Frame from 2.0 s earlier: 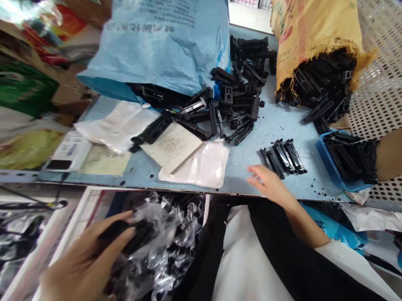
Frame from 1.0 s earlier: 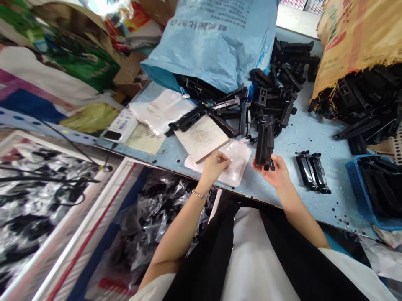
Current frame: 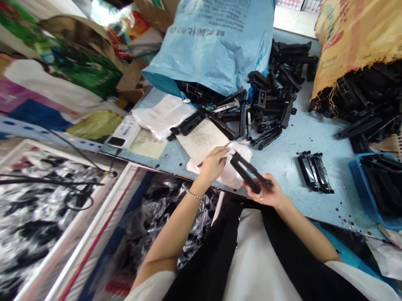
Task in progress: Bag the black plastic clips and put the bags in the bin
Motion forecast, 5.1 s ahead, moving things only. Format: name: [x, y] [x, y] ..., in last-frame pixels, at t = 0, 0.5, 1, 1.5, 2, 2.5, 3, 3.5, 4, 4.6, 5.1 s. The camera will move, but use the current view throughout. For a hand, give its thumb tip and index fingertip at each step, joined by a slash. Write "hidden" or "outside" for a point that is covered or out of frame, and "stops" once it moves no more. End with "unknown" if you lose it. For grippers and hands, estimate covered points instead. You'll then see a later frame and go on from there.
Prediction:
black plastic clip: [249, 172] [245, 170] [169, 193] hidden hidden hidden hidden hidden hidden hidden hidden
black plastic clip: [308, 171] [308, 171] [307, 162] [277, 172] [266, 161] [250, 147] [246, 170] [258, 162] [245, 156] [254, 156] [249, 154]
clear plastic bag: [234, 166] [242, 161] [172, 194] hidden hidden hidden hidden hidden hidden hidden hidden
clear plastic bag: hidden hidden hidden [237, 163] [236, 163] [231, 163] [231, 164] [234, 165] [229, 165] [234, 164] [232, 165]
left hand: [223, 157]/[230, 151] [242, 193]/[254, 178] [175, 185]/[178, 180] [233, 164]/[233, 169] [233, 163]/[233, 168] [219, 163]/[227, 161] [216, 163]/[224, 152] [229, 168]/[231, 153] [231, 169]/[230, 163] [236, 165]/[236, 165] [235, 165]/[230, 167]
right hand: [260, 173]/[246, 181] [239, 187]/[236, 179] [300, 169]/[299, 163] [282, 180]/[281, 173] [267, 169]/[263, 170] [252, 157]/[251, 158] [249, 178]/[244, 177] [256, 169]/[253, 169] [244, 165]/[243, 164] [256, 163]/[253, 166] [249, 161]/[247, 163]

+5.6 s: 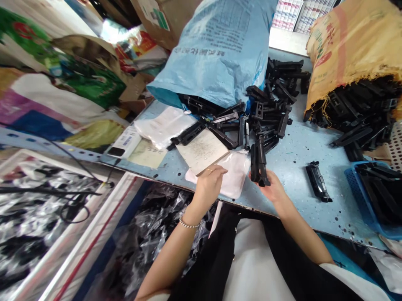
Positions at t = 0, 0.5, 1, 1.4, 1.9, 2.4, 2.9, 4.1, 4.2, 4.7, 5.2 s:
black plastic clip: [259, 163] [258, 159] [260, 190] [265, 185] [256, 181] hidden hidden hidden hidden hidden hidden
black plastic clip: [318, 181] [318, 181] [318, 181] [318, 181] [318, 181] [315, 170] [294, 181] [252, 163] [255, 176] [237, 185] [250, 184]
clear plastic bag: [234, 171] [236, 172] [239, 171] [241, 170] [252, 171] hidden hidden hidden hidden hidden hidden
clear plastic bag: hidden hidden hidden hidden hidden [235, 174] [235, 174] [231, 172] [232, 171] [233, 171] [247, 175]
left hand: [219, 174]/[227, 175] [225, 180]/[235, 178] [237, 180]/[243, 166] [238, 186]/[246, 171] [261, 205]/[274, 190] unknown
right hand: [257, 171]/[255, 172] [255, 169]/[255, 170] [263, 199]/[259, 199] [263, 190]/[257, 192] [259, 189]/[260, 191] [307, 173]/[313, 164] [294, 188]/[290, 182] [254, 174]/[247, 172] [261, 183]/[249, 184] [247, 184]/[241, 186] [258, 186]/[257, 185]

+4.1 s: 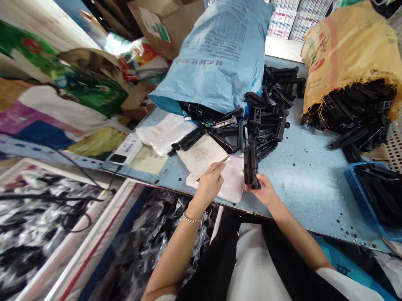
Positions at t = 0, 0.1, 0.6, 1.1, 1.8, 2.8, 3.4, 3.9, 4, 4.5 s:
black plastic clip: [251, 166] [254, 178] [237, 188] [250, 187] [148, 208] hidden hidden hidden hidden hidden
clear plastic bag: [231, 176] [232, 174] [232, 174] [246, 178] [151, 212] hidden hidden hidden hidden hidden
black plastic clip: hidden hidden hidden hidden hidden [275, 175] [275, 172] [281, 186] [272, 171] [278, 166]
left hand: [217, 175]/[226, 166] [220, 175]/[228, 163] [229, 193]/[239, 176] [244, 211]/[261, 200] [152, 207]/[152, 199] [285, 177]/[279, 169] [284, 166]/[279, 166] [282, 172]/[279, 177] [282, 170]/[276, 169] [287, 163]/[278, 165]
right hand: [254, 177]/[247, 175] [261, 186]/[248, 187] [246, 187]/[241, 189] [258, 189]/[256, 188] [243, 199]/[244, 205] [288, 171]/[281, 171] [278, 191]/[278, 188] [282, 205]/[291, 205] [285, 188]/[288, 203] [277, 186]/[279, 199]

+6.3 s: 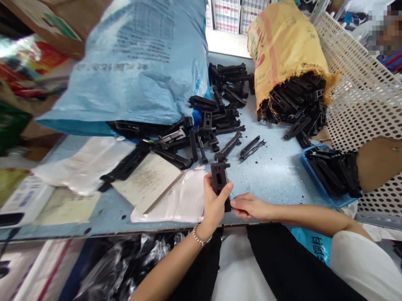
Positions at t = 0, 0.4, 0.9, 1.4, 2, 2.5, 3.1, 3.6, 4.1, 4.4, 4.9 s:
black plastic clip: [220, 184] [239, 195] [236, 199] stops
black plastic clip: [252, 148] [249, 150] [232, 169] [230, 181] [226, 183] [226, 185] [219, 182] [225, 191] [232, 203] stops
black plastic clip: [229, 146] [229, 146] [229, 146] [229, 146] [229, 146] [229, 146] [229, 146] [228, 146] [228, 160] [227, 175] [341, 152]
left hand: [231, 181]/[220, 176] [239, 186]/[233, 176] [239, 172]/[229, 155] [238, 182]/[228, 162] [235, 184]/[228, 163] [237, 182]/[226, 162] [227, 174]/[223, 160] [225, 187]/[222, 176] unknown
right hand: [229, 202]/[236, 216] [256, 152]/[248, 142] [242, 169]/[243, 164] [242, 162]/[244, 174] [238, 170]/[247, 179] [240, 161]/[244, 179] [228, 202]/[233, 202] [229, 157]/[235, 156] [231, 171]/[232, 170] [237, 166]/[238, 165] [322, 167]/[345, 152]

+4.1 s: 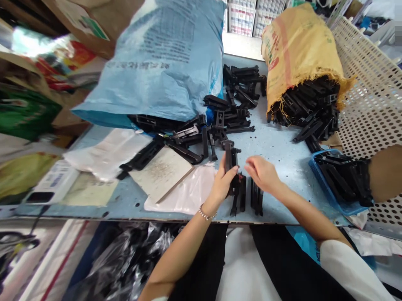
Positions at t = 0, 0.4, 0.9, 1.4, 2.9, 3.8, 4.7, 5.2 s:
black plastic clip: [257, 196] [257, 196] [257, 196] [257, 196] [257, 196] [257, 196] [257, 193] [268, 202]
black plastic clip: [239, 159] [239, 173] [354, 158] [371, 178] stops
black plastic clip: [205, 142] [205, 142] [205, 142] [209, 142] [255, 180] [241, 185] [234, 193] [243, 201]
right hand: [241, 169]/[242, 168] [248, 165]/[247, 164] [333, 172]/[358, 158] [368, 178]/[370, 169] [263, 162]/[262, 178] [250, 170]/[256, 172] [262, 181]/[264, 182] [218, 121]/[226, 114]

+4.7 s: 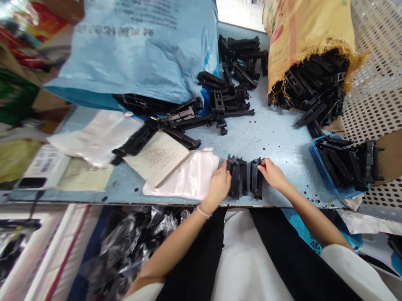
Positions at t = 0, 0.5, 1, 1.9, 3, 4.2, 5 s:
black plastic clip: [256, 178] [270, 184] stops
black plastic clip: [233, 176] [243, 184] stops
black plastic clip: [219, 101] [219, 99] [227, 145] [237, 163] [231, 159] [232, 176] [239, 186]
black plastic clip: [221, 124] [221, 124] [221, 124] [221, 124] [221, 124] [221, 124] [230, 152]
left hand: [228, 170]/[227, 161] [234, 169]/[233, 158] [233, 143]/[230, 135] [239, 162]/[232, 145] [233, 150]/[229, 142] [232, 169]/[231, 164] [231, 143]/[235, 138]
right hand: [261, 167]/[263, 167] [215, 103]/[223, 95] [252, 143]/[250, 149] [245, 146]/[249, 166] [241, 151]/[243, 167] [251, 125]/[249, 126] [251, 148]/[248, 154]

